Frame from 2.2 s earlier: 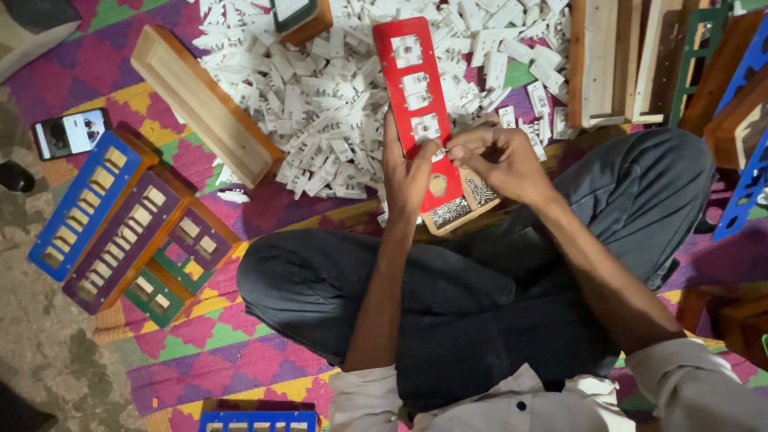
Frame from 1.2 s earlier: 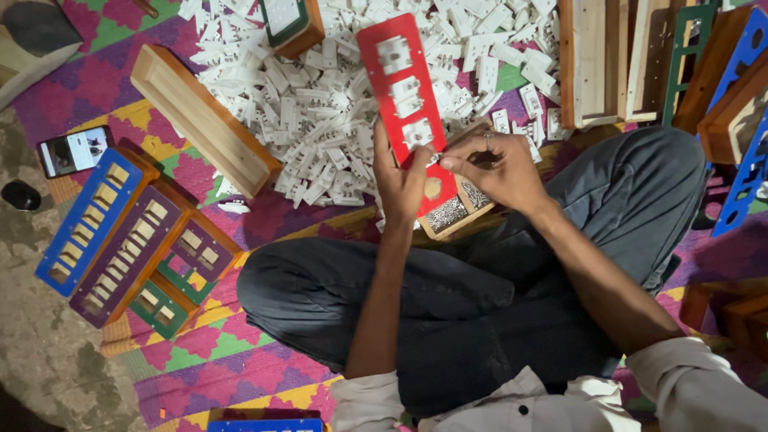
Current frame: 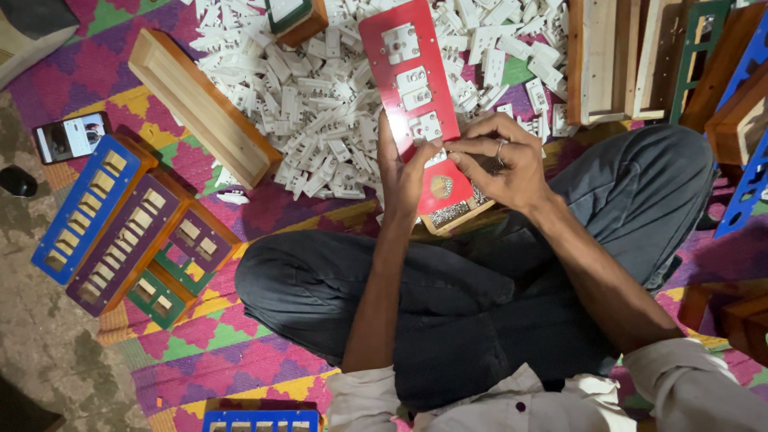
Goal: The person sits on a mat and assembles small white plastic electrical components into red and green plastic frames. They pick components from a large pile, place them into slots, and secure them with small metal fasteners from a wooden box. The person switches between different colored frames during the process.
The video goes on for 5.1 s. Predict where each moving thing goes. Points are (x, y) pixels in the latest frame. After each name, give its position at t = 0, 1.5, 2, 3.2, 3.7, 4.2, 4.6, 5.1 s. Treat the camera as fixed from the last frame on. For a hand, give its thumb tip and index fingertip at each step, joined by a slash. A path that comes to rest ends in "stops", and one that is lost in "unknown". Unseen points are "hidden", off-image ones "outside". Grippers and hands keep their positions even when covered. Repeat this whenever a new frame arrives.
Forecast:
red switch plate: (415, 103) (393, 111) (422, 107) (440, 115) (385, 114) (397, 123) (438, 123) (442, 122)
left hand: (435, 139)/(406, 98) (414, 133)/(371, 103) (444, 141)/(413, 100) (462, 155)/(434, 107) (414, 137)/(361, 107) (417, 141)/(373, 113) (446, 150)/(424, 108) (449, 152)/(429, 107)
right hand: (455, 160)/(452, 142) (481, 184)/(490, 174) (486, 195)/(497, 180) (470, 140)/(462, 131) (455, 198)/(451, 185) (460, 206)/(454, 195) (462, 146)/(458, 140) (465, 144)/(461, 139)

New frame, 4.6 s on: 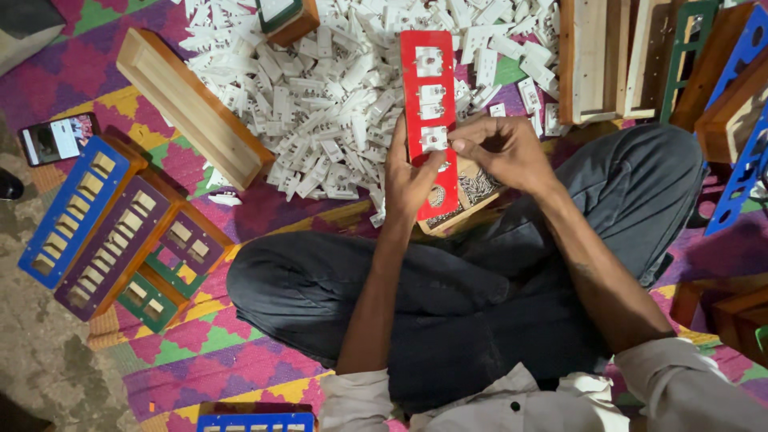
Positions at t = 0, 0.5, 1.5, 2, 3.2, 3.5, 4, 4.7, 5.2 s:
red switch plate: (431, 122) (435, 121) (423, 127) (423, 125) (445, 137) (457, 137) (460, 133) (384, 118) (442, 135)
left hand: (439, 150)/(417, 107) (443, 152)/(422, 106) (436, 152)/(418, 116) (433, 151)/(418, 116) (463, 171)/(444, 123) (470, 174)/(450, 118) (467, 169)/(452, 122) (417, 147)/(389, 112) (449, 169)/(428, 114)
right hand: (455, 145)/(451, 139) (458, 143)/(454, 138) (446, 151)/(457, 143) (450, 158)/(452, 128) (481, 134)/(493, 125) (478, 132)/(466, 124) (495, 120)/(474, 133) (446, 210)/(441, 207) (474, 128)/(467, 121)

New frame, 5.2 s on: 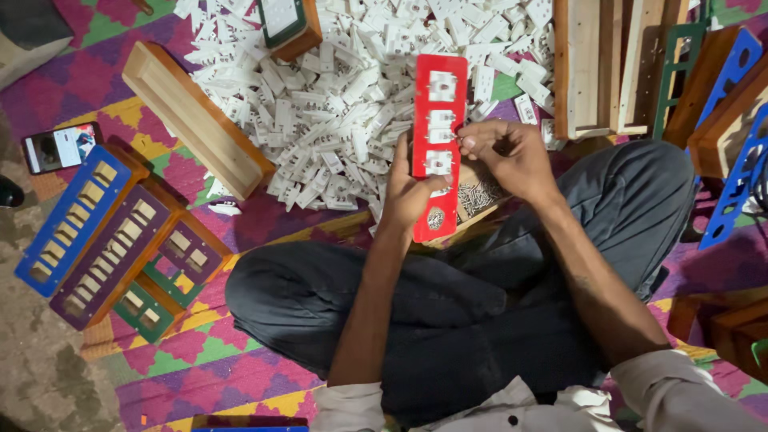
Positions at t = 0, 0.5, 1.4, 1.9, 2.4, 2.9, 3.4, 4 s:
red switch plate: (439, 146) (442, 151) (443, 152) (441, 151) (428, 151) (420, 150) (425, 157) (449, 175)
left hand: (446, 179)/(426, 126) (453, 183)/(436, 133) (455, 185)/(435, 133) (453, 187)/(434, 137) (442, 180)/(426, 137) (439, 176)/(425, 144) (428, 155)/(424, 137) (459, 174)/(440, 132)
right hand: (471, 140)/(464, 133) (463, 145)/(468, 134) (464, 147)/(466, 132) (461, 151)/(470, 132) (453, 167)/(450, 134) (455, 165)/(464, 153) (474, 191)/(472, 176) (474, 155)/(464, 135)

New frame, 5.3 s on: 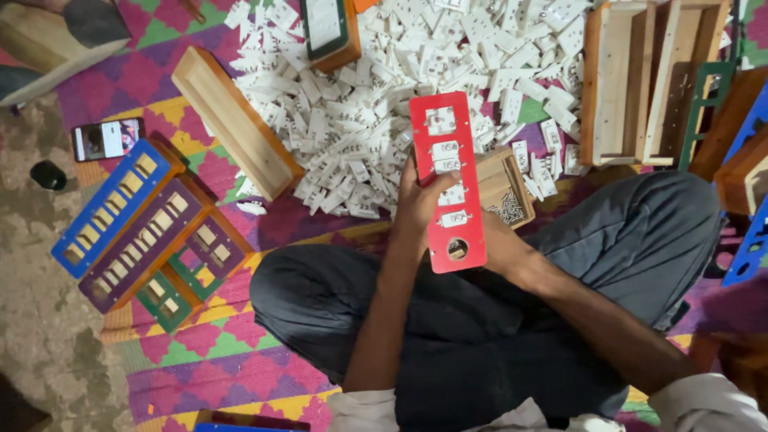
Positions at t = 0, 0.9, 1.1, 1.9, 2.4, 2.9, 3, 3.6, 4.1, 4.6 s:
red switch plate: (448, 181) (465, 188) (466, 187) (461, 194) (463, 195) (474, 202) (475, 201) (484, 204) (478, 203) (483, 212)
left hand: (458, 174)/(444, 142) (475, 183)/(467, 148) (474, 181)/(466, 145) (467, 180)/(464, 149) (469, 186)/(458, 146) (484, 199)/(483, 166) (486, 199)/(487, 168) (500, 200)/(501, 144) (491, 196)/(491, 144) (490, 204)/(492, 147)
right hand: (445, 247)/(435, 230) (492, 164)/(489, 158) (492, 162)/(489, 154) (489, 177)/(489, 159) (513, 196)/(510, 190) (516, 150)/(506, 140) (515, 155)/(504, 146) (529, 135)/(529, 160) (516, 162)/(502, 154) (517, 158)/(512, 148)

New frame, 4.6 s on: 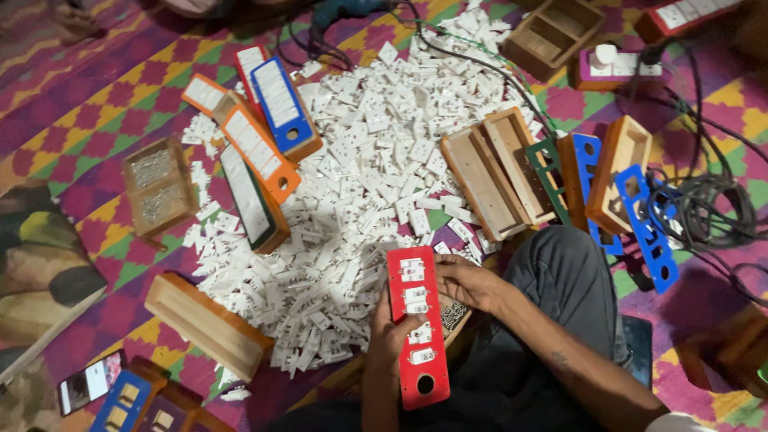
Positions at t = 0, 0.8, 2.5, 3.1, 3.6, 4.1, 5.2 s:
red switch plate: (418, 326) (428, 302) hidden (413, 300) (415, 322) (420, 335) (425, 322)
left hand: (419, 318)/(402, 273) (418, 297)/(412, 263) unknown
right hand: (431, 271)/(424, 265) (422, 271)/(405, 253) unknown

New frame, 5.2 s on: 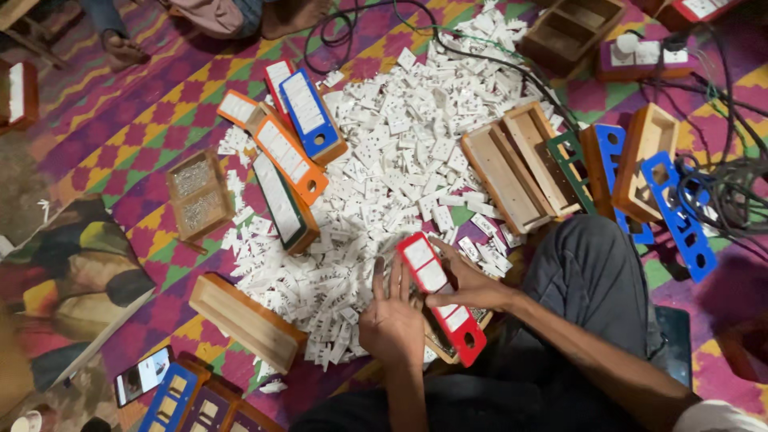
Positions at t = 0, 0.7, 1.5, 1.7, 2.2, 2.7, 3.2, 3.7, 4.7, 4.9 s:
red switch plate: (440, 299) (506, 170) (427, 244) (394, 322) (378, 307) (411, 199) (384, 68) stops
wooden switch box with orange sides: (506, 179) (501, 180) (427, 244) (391, 325) (383, 314) (408, 204) (384, 86) stops
green switch plate: (574, 172) (574, 172) (574, 172) (574, 172) (574, 172) (574, 172) (574, 172) (589, 161) (526, 155) (540, 156)
wooden switch box with orange sides: (547, 158) (547, 158) (547, 158) (547, 158) (547, 158) (547, 158) (547, 158) (547, 158) (538, 171) (538, 169)
left hand: (371, 297)/(381, 255) (409, 292)/(413, 272) (403, 291)/(393, 273) (369, 294)/(388, 274) (387, 291)/(392, 275) (405, 278)/(414, 262) (414, 281)/(422, 269) (422, 285)/(428, 277) stops
right hand: (430, 297)/(432, 239) (497, 211)/(499, 160) (447, 271)/(436, 214) (409, 316)/(396, 293) (425, 347)/(417, 286) (441, 229)/(449, 199) (441, 194)/(447, 169) (540, 186)/(582, 135) (509, 177)/(519, 138) (519, 181)/(551, 127)

